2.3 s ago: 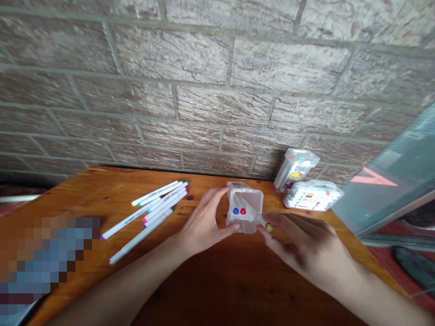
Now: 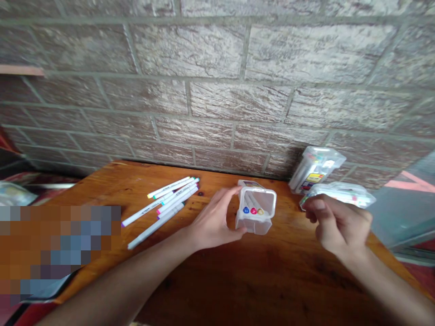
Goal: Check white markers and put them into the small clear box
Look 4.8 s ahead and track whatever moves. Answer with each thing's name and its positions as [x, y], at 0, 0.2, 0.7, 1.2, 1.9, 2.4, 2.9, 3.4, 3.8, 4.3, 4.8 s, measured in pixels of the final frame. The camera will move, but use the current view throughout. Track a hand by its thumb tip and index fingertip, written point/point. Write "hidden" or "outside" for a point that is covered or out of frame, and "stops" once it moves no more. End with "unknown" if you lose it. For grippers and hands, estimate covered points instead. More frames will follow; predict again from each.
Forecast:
white marker with purple ends: [179, 202] [179, 202] [184, 201] [188, 200] [248, 182] [347, 218] [320, 216] [336, 283] [350, 235] [317, 224] [316, 226]
left hand: [243, 228]/[244, 189] [226, 213]/[239, 189] [205, 193]/[211, 192] [192, 196]/[193, 196] [226, 163]/[221, 158] [290, 194]/[271, 177] [257, 199]/[256, 195] [278, 231]/[278, 209] [281, 247]/[290, 233] [251, 209]/[255, 209] [265, 217]/[259, 210]
right hand: [313, 200]/[305, 216] [294, 198]/[294, 222] [286, 200]/[286, 220] [283, 203]/[285, 221] [288, 202]/[285, 219] [312, 217]/[294, 243] [309, 219]/[297, 210] [295, 285]/[286, 276] [312, 238]/[304, 230] [322, 225]/[311, 215] [315, 228]/[311, 219]

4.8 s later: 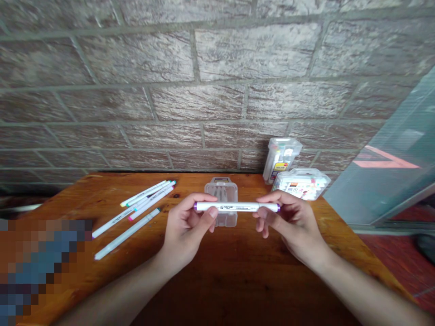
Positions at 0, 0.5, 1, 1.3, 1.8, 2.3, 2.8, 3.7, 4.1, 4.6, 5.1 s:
left hand: [217, 208]/[216, 202] [209, 204]/[217, 204] [215, 207]/[217, 207] [215, 205]/[216, 209] [222, 206]/[220, 204] [217, 207]/[219, 200] [217, 205]/[218, 205] [220, 205]/[220, 201] [217, 202]/[219, 199] [210, 200]/[218, 198] [216, 202]/[217, 202]
right hand: [258, 211]/[258, 204] [261, 207]/[258, 204] [257, 209]/[256, 207] [256, 209]/[257, 209] [256, 207]/[257, 203] [259, 204]/[257, 201] stops

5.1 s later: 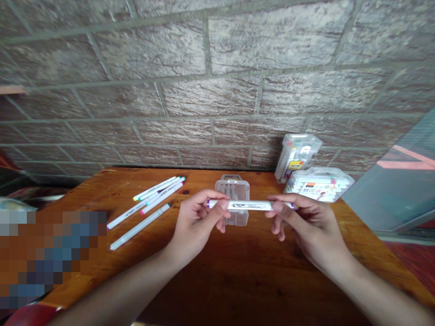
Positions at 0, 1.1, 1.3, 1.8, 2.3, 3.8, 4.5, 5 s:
white marker with purple ends: [251, 206] [251, 199] [250, 198] [250, 196] [248, 193] [249, 194] [253, 204] [253, 204]
left hand: [228, 200]/[228, 201] [218, 193]/[227, 192] [216, 192]/[225, 191] [213, 191]/[224, 189] [210, 189]/[220, 185] [213, 191]/[221, 186] [231, 205]/[230, 200] [230, 204]/[229, 201]
right hand: [274, 204]/[269, 200] [282, 196]/[273, 195] [283, 195]/[275, 195] [285, 194]/[277, 194] [288, 191]/[278, 187] [285, 194]/[278, 194] [272, 207]/[277, 203] [275, 205]/[275, 201]

